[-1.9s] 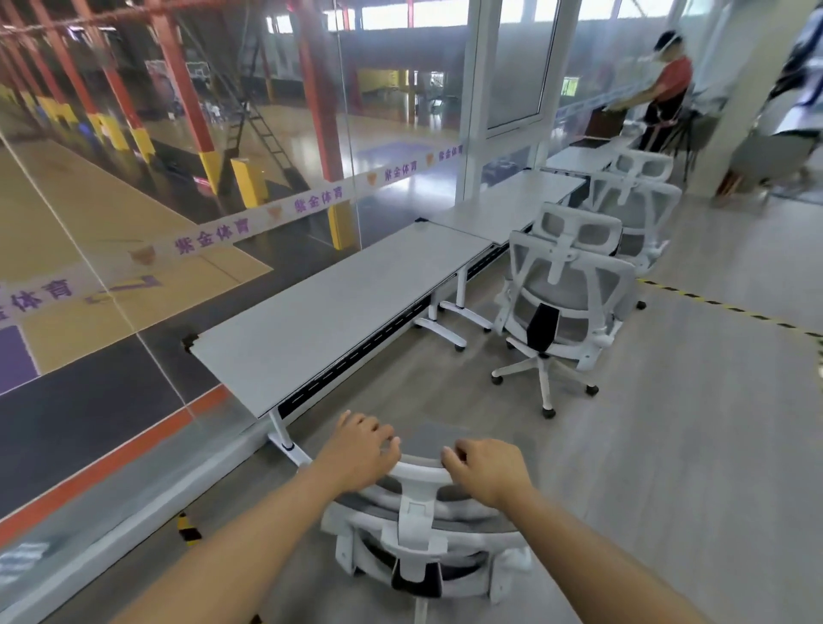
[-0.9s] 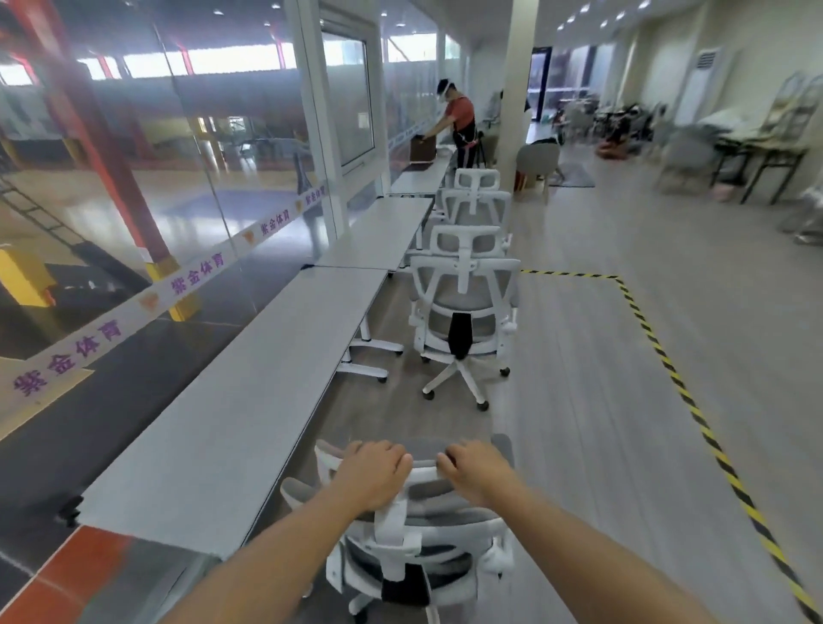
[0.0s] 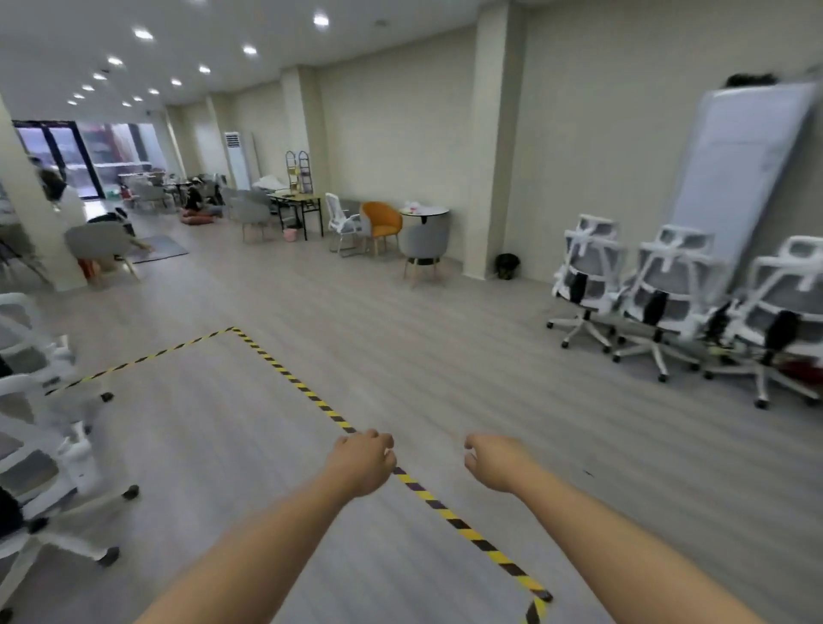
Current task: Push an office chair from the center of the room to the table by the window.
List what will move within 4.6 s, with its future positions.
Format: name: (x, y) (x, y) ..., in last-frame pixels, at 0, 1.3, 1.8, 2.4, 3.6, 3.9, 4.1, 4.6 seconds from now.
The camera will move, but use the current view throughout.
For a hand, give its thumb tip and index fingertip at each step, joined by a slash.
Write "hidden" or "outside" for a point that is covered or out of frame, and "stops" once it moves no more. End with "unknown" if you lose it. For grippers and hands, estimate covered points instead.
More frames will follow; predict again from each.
left hand: (391, 450)/(387, 444) (631, 303)/(626, 305) (616, 267)/(610, 268) (599, 240)/(596, 241) (586, 211)/(586, 213) (590, 214)/(587, 221) (588, 218)/(586, 224) (578, 217)/(576, 224)
right hand: (470, 453)/(469, 446) (685, 313)/(688, 315) (658, 270)/(658, 273) (625, 240)/(626, 242) (602, 211)/(603, 214) (598, 217)/(600, 223) (598, 219)/(602, 224) (589, 221)/(592, 226)

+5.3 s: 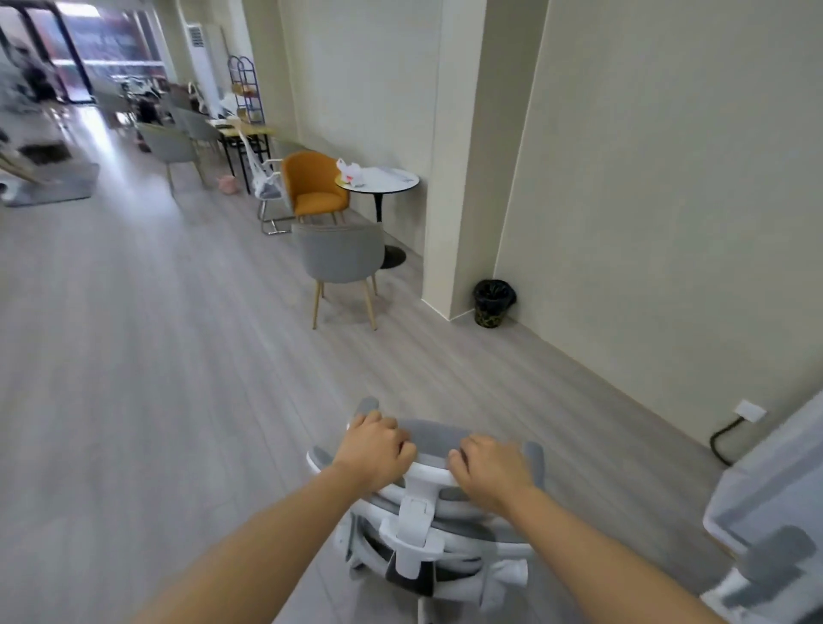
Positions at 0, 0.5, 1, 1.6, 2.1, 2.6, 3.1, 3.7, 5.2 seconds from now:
white office chair with grey seat: (427, 517) (257, 569) (52, 609) outside outside outside outside outside outside
left hand: (405, 439)/(399, 452) (144, 513)/(151, 526) outside outside outside outside outside outside outside
right hand: (451, 447)/(463, 457) (210, 500)/(237, 505) outside outside outside outside outside outside outside

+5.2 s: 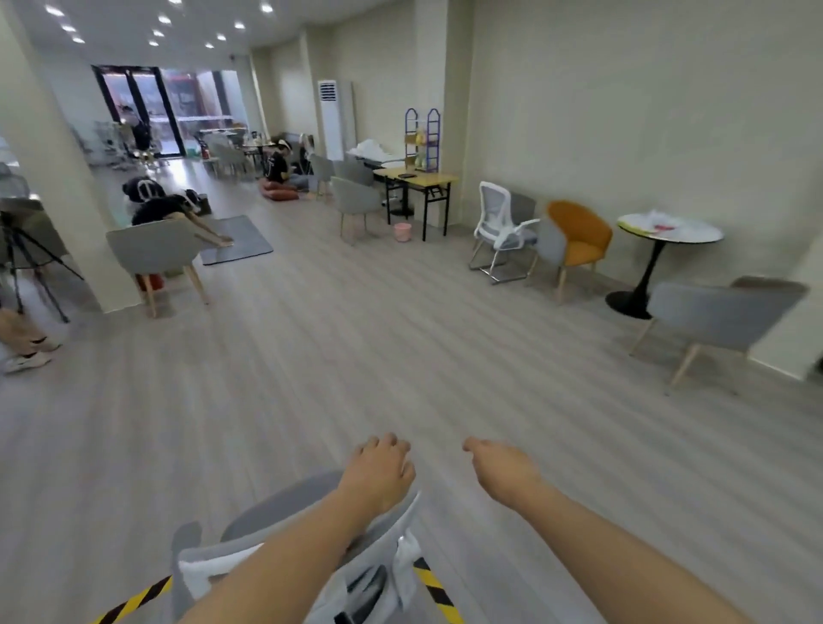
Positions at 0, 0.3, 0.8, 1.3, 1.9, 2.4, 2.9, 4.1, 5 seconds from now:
left hand: (409, 459)/(404, 448) (577, 463)/(565, 450) outside outside unknown
right hand: (486, 456)/(468, 442) (688, 490)/(687, 499) outside outside unknown

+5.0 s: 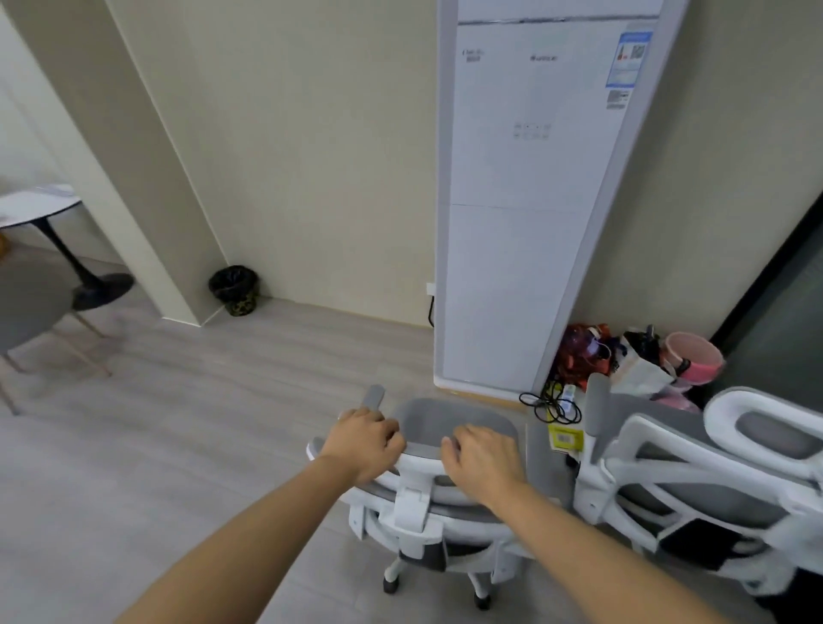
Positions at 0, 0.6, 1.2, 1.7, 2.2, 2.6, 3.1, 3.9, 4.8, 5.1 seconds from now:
white office chair with grey seat: (435, 499) outside outside outside hidden hidden hidden hidden hidden hidden
left hand: (396, 431)/(389, 440) outside outside unknown
right hand: (449, 439)/(462, 453) outside outside unknown

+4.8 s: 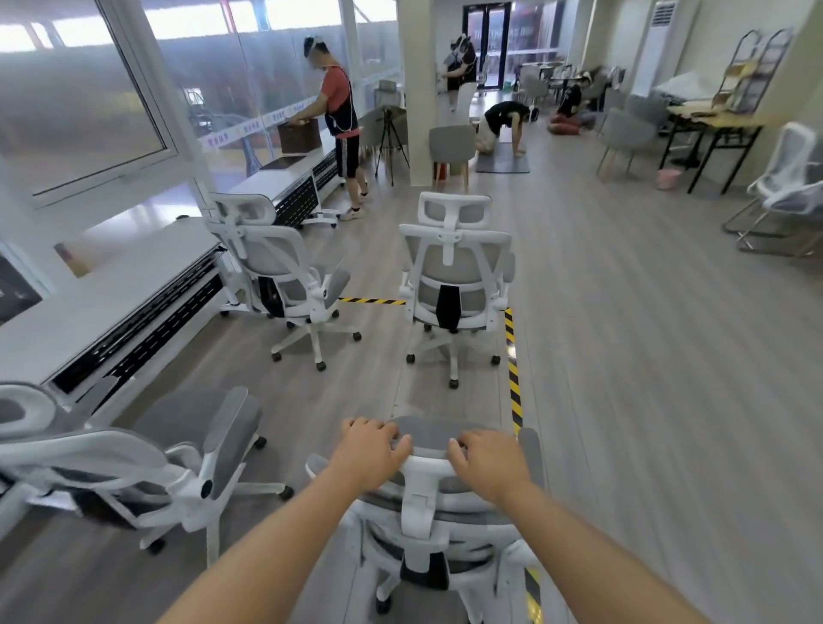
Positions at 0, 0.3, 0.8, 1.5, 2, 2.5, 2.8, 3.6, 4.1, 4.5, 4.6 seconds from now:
white office chair with grey seat: (424, 517) (428, 509) (438, 500) stops
left hand: (404, 435)/(392, 441) (409, 424)/(399, 436) (559, 466)/(552, 448) unknown
right hand: (455, 439)/(471, 462) (458, 429)/(470, 452) (654, 506)/(660, 507) unknown

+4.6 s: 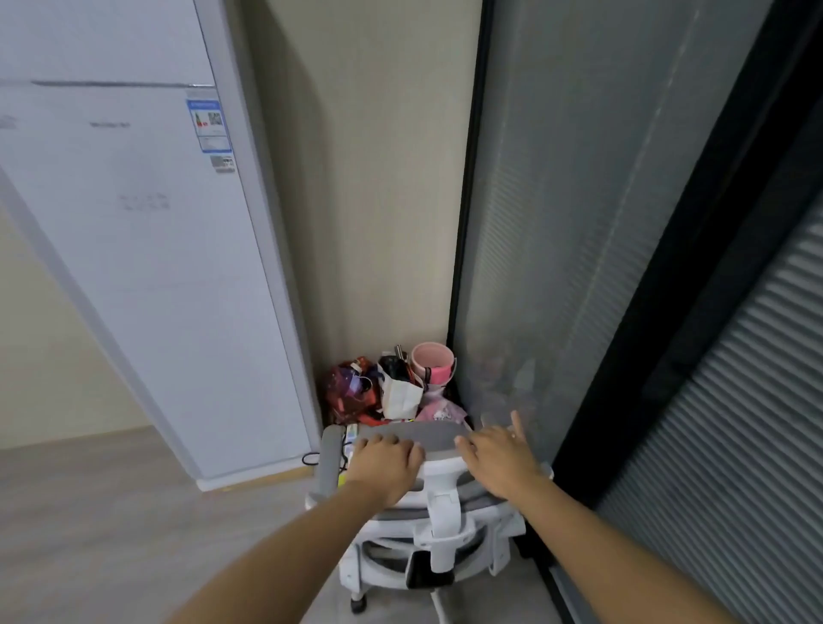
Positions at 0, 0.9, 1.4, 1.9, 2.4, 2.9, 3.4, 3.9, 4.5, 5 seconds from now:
white office chair with grey seat: (431, 521) (409, 593) outside outside hidden hidden hidden hidden hidden hidden
left hand: (413, 452)/(407, 457) (400, 599)/(385, 615) outside unknown
right hand: (462, 435)/(470, 446) (466, 573)/(466, 562) outside unknown

